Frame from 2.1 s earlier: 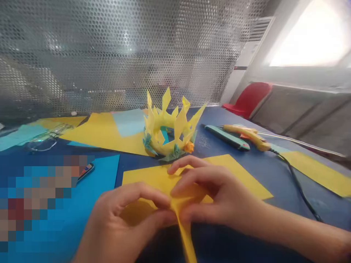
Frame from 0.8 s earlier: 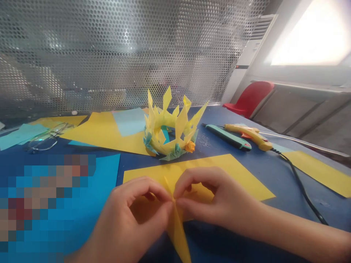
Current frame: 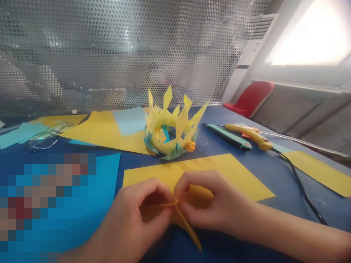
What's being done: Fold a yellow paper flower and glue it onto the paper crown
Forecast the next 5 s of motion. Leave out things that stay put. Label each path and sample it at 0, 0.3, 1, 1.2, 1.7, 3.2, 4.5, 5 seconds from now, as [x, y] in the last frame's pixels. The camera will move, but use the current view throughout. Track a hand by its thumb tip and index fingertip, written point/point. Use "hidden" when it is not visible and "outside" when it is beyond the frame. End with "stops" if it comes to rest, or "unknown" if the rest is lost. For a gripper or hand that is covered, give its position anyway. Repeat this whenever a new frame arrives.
folded yellow paper flower: [177, 208] [177, 209] [176, 207] [176, 206] [175, 207] [170, 200] [170, 201] [171, 204]
left hand: [171, 206]/[174, 209] [167, 205]/[171, 215] [169, 211]/[180, 198] [166, 207]/[174, 204] [158, 208]/[169, 212] [166, 194]/[172, 197] [168, 193]/[173, 200] [167, 198]/[166, 209]
right hand: [183, 206]/[181, 208] [184, 204]/[180, 206] [179, 210]/[183, 208] [180, 209]/[184, 209] [181, 202]/[186, 207] [173, 195]/[171, 197] [177, 194]/[174, 199] [175, 201]/[172, 206]

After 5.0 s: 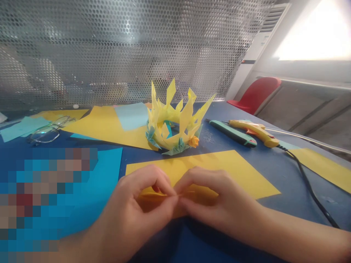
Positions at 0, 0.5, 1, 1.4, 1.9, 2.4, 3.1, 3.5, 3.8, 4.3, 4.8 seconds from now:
folded yellow paper flower: [175, 199] [174, 189] [175, 188] [176, 207] [185, 201] [180, 192] [176, 189] [174, 181] [171, 177] [170, 179] [177, 196]
left hand: [171, 192]/[171, 203] [174, 186]/[173, 198] [181, 189]/[175, 193] [184, 209]/[169, 231] [187, 206]/[179, 225] [184, 194]/[180, 206] [174, 181]/[169, 206] [170, 169]/[165, 194] [169, 176]/[168, 184] [175, 177]/[168, 194] [188, 203]/[173, 214]
right hand: [180, 196]/[176, 200] [178, 188]/[182, 194] [182, 184]/[181, 189] [181, 208]/[193, 213] [185, 188]/[197, 200] [182, 187]/[197, 196] [183, 183]/[185, 183] [189, 181]/[179, 177] [193, 184]/[174, 174] [189, 188]/[177, 190] [183, 190]/[191, 195]

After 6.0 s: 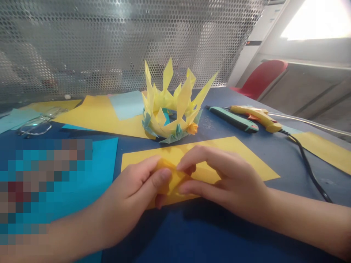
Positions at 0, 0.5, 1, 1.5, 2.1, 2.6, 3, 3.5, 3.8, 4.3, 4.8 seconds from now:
folded yellow paper flower: [173, 178] [171, 174] [174, 182] [172, 181] [174, 189] [172, 184] [170, 180] [169, 182] [173, 183] [169, 174] [177, 166]
left hand: [174, 168]/[170, 192] [175, 179]/[177, 183] [186, 195]/[179, 200] [180, 190]/[179, 205] [176, 168]/[174, 191] [186, 190]/[170, 201] [178, 186]/[170, 196] [183, 193]/[176, 195] [182, 193]/[176, 200] [180, 186]/[171, 178] [177, 178]/[164, 185]
right hand: [176, 189]/[182, 176] [180, 177]/[181, 182] [178, 178]/[183, 178] [178, 178]/[184, 179] [184, 188]/[191, 193] [182, 176]/[187, 184] [174, 183]/[180, 174] [173, 184]/[176, 178] [177, 177]/[179, 178] [176, 176]/[186, 170] [177, 183]/[173, 163]

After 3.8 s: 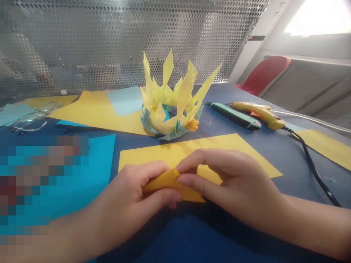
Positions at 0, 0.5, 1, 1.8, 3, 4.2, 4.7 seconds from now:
folded yellow paper flower: [172, 183] [168, 173] [177, 164] [170, 153] [173, 166] [172, 176] [170, 175]
left hand: [182, 193]/[176, 200] [180, 185]/[171, 176] [177, 177]/[162, 184] [165, 158]/[155, 167] [178, 169]/[175, 160] [172, 176]/[168, 181] [174, 176]/[168, 181]
right hand: [177, 176]/[179, 177] [176, 175]/[187, 168] [177, 182]/[173, 161] [176, 174]/[180, 138] [182, 189]/[158, 169] [177, 185]/[167, 126] [166, 186]/[161, 179]

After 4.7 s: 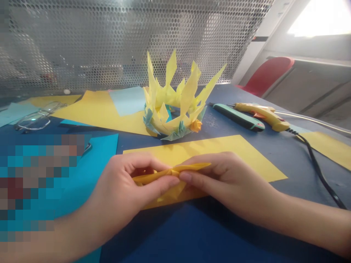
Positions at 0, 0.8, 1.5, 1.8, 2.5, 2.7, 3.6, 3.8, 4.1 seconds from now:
folded yellow paper flower: [174, 175] [174, 179] [174, 183] [178, 184] [183, 195] [176, 175] [175, 177] [175, 176] [180, 178]
left hand: [178, 177]/[172, 181] [174, 168]/[167, 183] [176, 174]/[172, 191] [174, 176]/[166, 196] [192, 188]/[183, 154] [182, 174]/[175, 146] [183, 198]/[180, 180] [182, 178]/[187, 177] [181, 172]/[181, 176]
right hand: [171, 186]/[166, 180] [172, 187]/[174, 191] [166, 196]/[181, 209] [170, 204]/[180, 206] [239, 201]/[190, 189] [204, 185]/[190, 186] [181, 178]/[186, 173] [177, 180]/[183, 172] [174, 187]/[182, 179]

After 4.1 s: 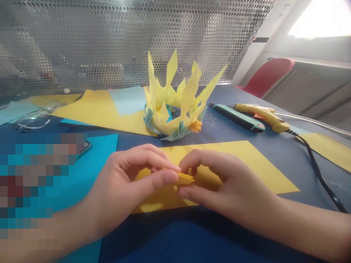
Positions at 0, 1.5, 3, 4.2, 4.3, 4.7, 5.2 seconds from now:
folded yellow paper flower: [180, 179] [184, 192] [182, 175] [178, 185] [178, 185] [176, 179] [178, 177]
left hand: [181, 173]/[181, 177] [185, 196]/[182, 192] [181, 164]/[198, 162] [181, 176]/[192, 177] [182, 179]/[187, 180] [173, 172]/[178, 177] [179, 175]/[178, 174]
right hand: [173, 187]/[181, 180] [182, 178]/[195, 197] [198, 173]/[175, 164] [175, 184]/[190, 180] [173, 184]/[184, 173] [175, 178]/[181, 186] [179, 172]/[180, 185]

